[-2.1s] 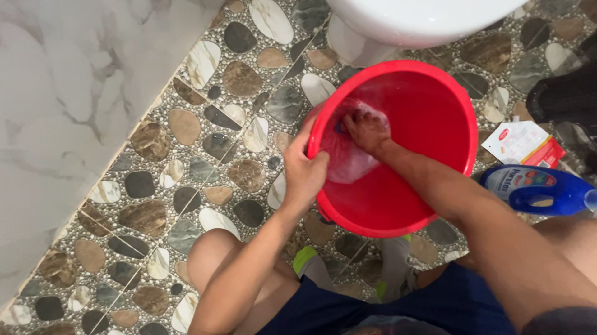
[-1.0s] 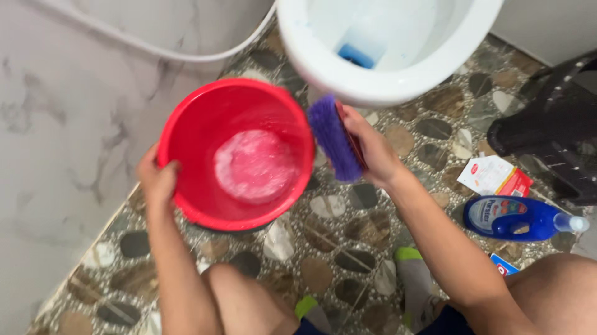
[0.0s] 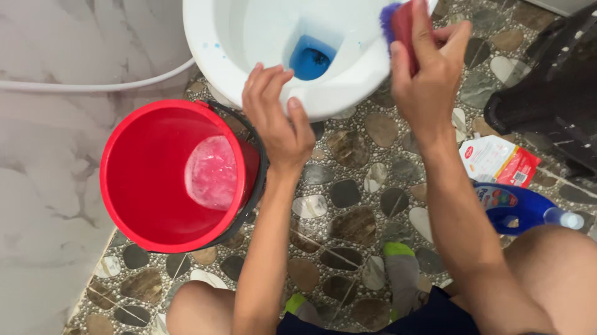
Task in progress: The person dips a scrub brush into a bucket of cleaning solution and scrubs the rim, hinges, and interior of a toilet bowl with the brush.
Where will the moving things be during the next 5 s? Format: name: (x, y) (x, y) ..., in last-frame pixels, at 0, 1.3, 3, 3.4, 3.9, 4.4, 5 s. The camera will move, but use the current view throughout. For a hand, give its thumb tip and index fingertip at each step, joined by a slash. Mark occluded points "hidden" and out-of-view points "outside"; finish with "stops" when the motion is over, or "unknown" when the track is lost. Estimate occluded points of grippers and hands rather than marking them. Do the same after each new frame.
red scrub brush with purple bristles: (401, 33) outside hidden outside outside outside outside
left hand: (292, 99)/(285, 74) (303, 68)/(290, 33) (309, 75)/(302, 47) (306, 75)/(301, 45) (305, 78)/(300, 50) (310, 77)/(301, 49) (304, 80)/(299, 48)
right hand: (371, 68)/(381, 26) outside outside outside outside outside outside

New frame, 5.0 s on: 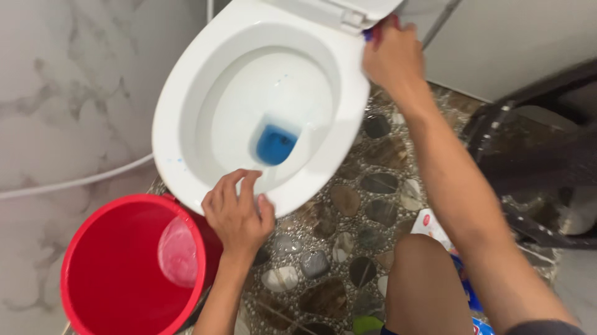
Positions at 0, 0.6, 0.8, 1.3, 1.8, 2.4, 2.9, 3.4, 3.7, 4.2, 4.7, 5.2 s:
red scrub brush with purple bristles: (380, 30) (376, 35) (353, 97) (335, 125) (322, 134) (295, 168) (286, 202) (338, 117) (346, 103) (331, 102) (422, 81) outside
white toilet seat: (331, 6) (331, 6) (331, 6) hidden hidden hidden hidden hidden hidden outside outside outside
left hand: (262, 196)/(256, 172) (270, 198)/(265, 172) (270, 194)/(264, 169) (263, 187)/(261, 167) (257, 189)/(258, 170) (250, 191)/(252, 179) (239, 189)/(243, 177) (250, 189)/(248, 179) (254, 190)/(253, 178) outside outside (366, 62)/(342, 12)
right hand: (371, 38)/(385, 17) (372, 44)/(383, 27) (355, 116)/(354, 85) (337, 155)/(327, 128) (330, 160)/(318, 136) (300, 185)/(290, 159) (298, 203)/(283, 182) (315, 126)/(321, 126) (335, 120)/(358, 116) (325, 127)/(326, 89) (405, 80)/(437, 29) (386, 16)/outside

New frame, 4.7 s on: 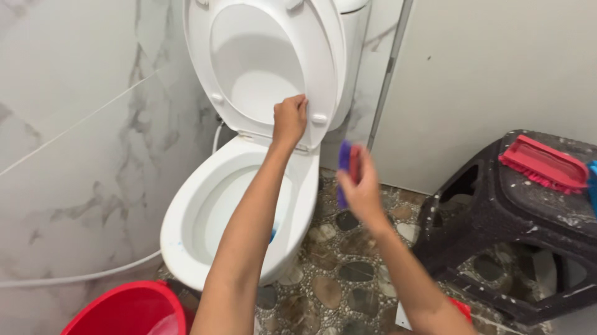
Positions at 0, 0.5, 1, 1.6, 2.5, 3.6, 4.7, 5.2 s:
red plastic bucket: (129, 315) (129, 315) (129, 315) (129, 315) (162, 327) (183, 321) (161, 326) (161, 326)
red scrub brush with purple bristles: (350, 171) (323, 134) (309, 256) (294, 267) (183, 329) outside (281, 222) (304, 188)
white toilet seat: (260, 58) (265, 109) (257, 190) (265, 196) (271, 199) stops
left hand: (306, 96)/(306, 98) (317, 165)/(299, 142) (246, 299)/(234, 275) (244, 298)/(239, 273) outside outside/(114, 334) (247, 253)/(247, 250) (242, 258)/(244, 254)
right hand: (338, 171)/(351, 145) (306, 141)/(328, 112) (304, 268)/(303, 235) (297, 285)/(284, 237) outside/(176, 313) (172, 329)/outside (288, 216)/(283, 208) (308, 192)/(309, 182)

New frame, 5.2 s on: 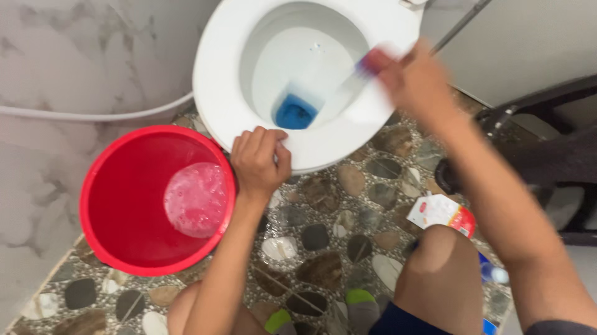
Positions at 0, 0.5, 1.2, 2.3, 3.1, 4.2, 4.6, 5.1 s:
red scrub brush with purple bristles: (377, 63) (379, 14) outside (225, 2) (218, 28) outside outside outside
left hand: (277, 140)/(279, 136) (280, 141)/(281, 134) (275, 141)/(276, 132) (279, 141)/(279, 135) (250, 79)/(230, 54) (247, 75)/(231, 51) (237, 77)/(225, 52) (216, 79)/(198, 54)
right hand: (382, 71)/(386, 56) (377, 30)/(372, 10) outside (228, 35)/(206, 6) (226, 50)/(203, 17) outside (255, 8)/outside outside

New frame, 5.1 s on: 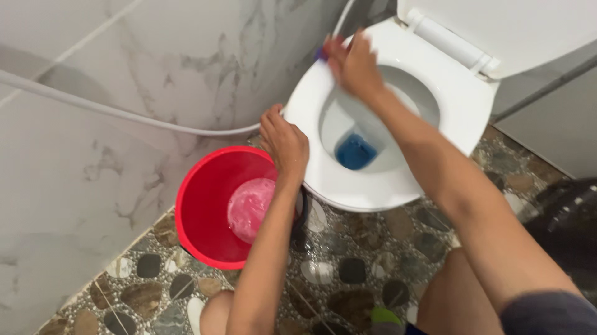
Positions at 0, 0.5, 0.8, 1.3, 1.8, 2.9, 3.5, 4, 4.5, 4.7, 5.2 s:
red scrub brush with purple bristles: (332, 50) (302, 132) (302, 140) (397, 165) (335, 212) (436, 172) (404, 166) (401, 161) (417, 53) (338, 47) (381, 28)
left hand: (290, 128)/(280, 107) (283, 125)/(268, 108) (294, 136)/(279, 113) (298, 131)/(303, 113) (302, 132)/(309, 124) (353, 166)/(355, 153) (345, 165)/(347, 153) (346, 163)/(350, 155) (345, 160)/(349, 152) (343, 162)/(347, 154) (344, 163)/(345, 158)
right hand: (328, 66)/(327, 44) (298, 148)/(286, 130) (301, 156)/(291, 137) (392, 159)/(394, 161) (345, 202)/(332, 181) (432, 176)/(417, 177) (402, 173)/(396, 158) (398, 173)/(391, 158) (409, 67)/(410, 43) (334, 60)/(330, 39) (368, 43)/(370, 18)

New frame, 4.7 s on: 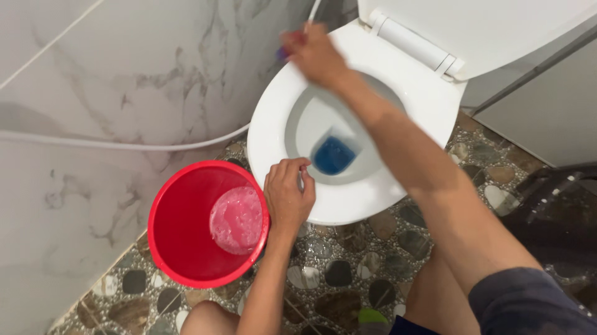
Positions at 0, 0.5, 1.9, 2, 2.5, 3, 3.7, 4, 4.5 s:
red scrub brush with purple bristles: (292, 46) (334, 21) (397, 140) (440, 117) (391, 159) (348, 183) (355, 180) (441, 120) (417, 119)
right hand: (290, 59)/(281, 38) (323, 38)/(322, 11) (394, 143)/(389, 139) (432, 117)/(434, 94) (385, 163)/(381, 151) (351, 198)/(353, 164) (359, 191)/(354, 173) (435, 139)/(441, 109) (417, 134)/(416, 102)

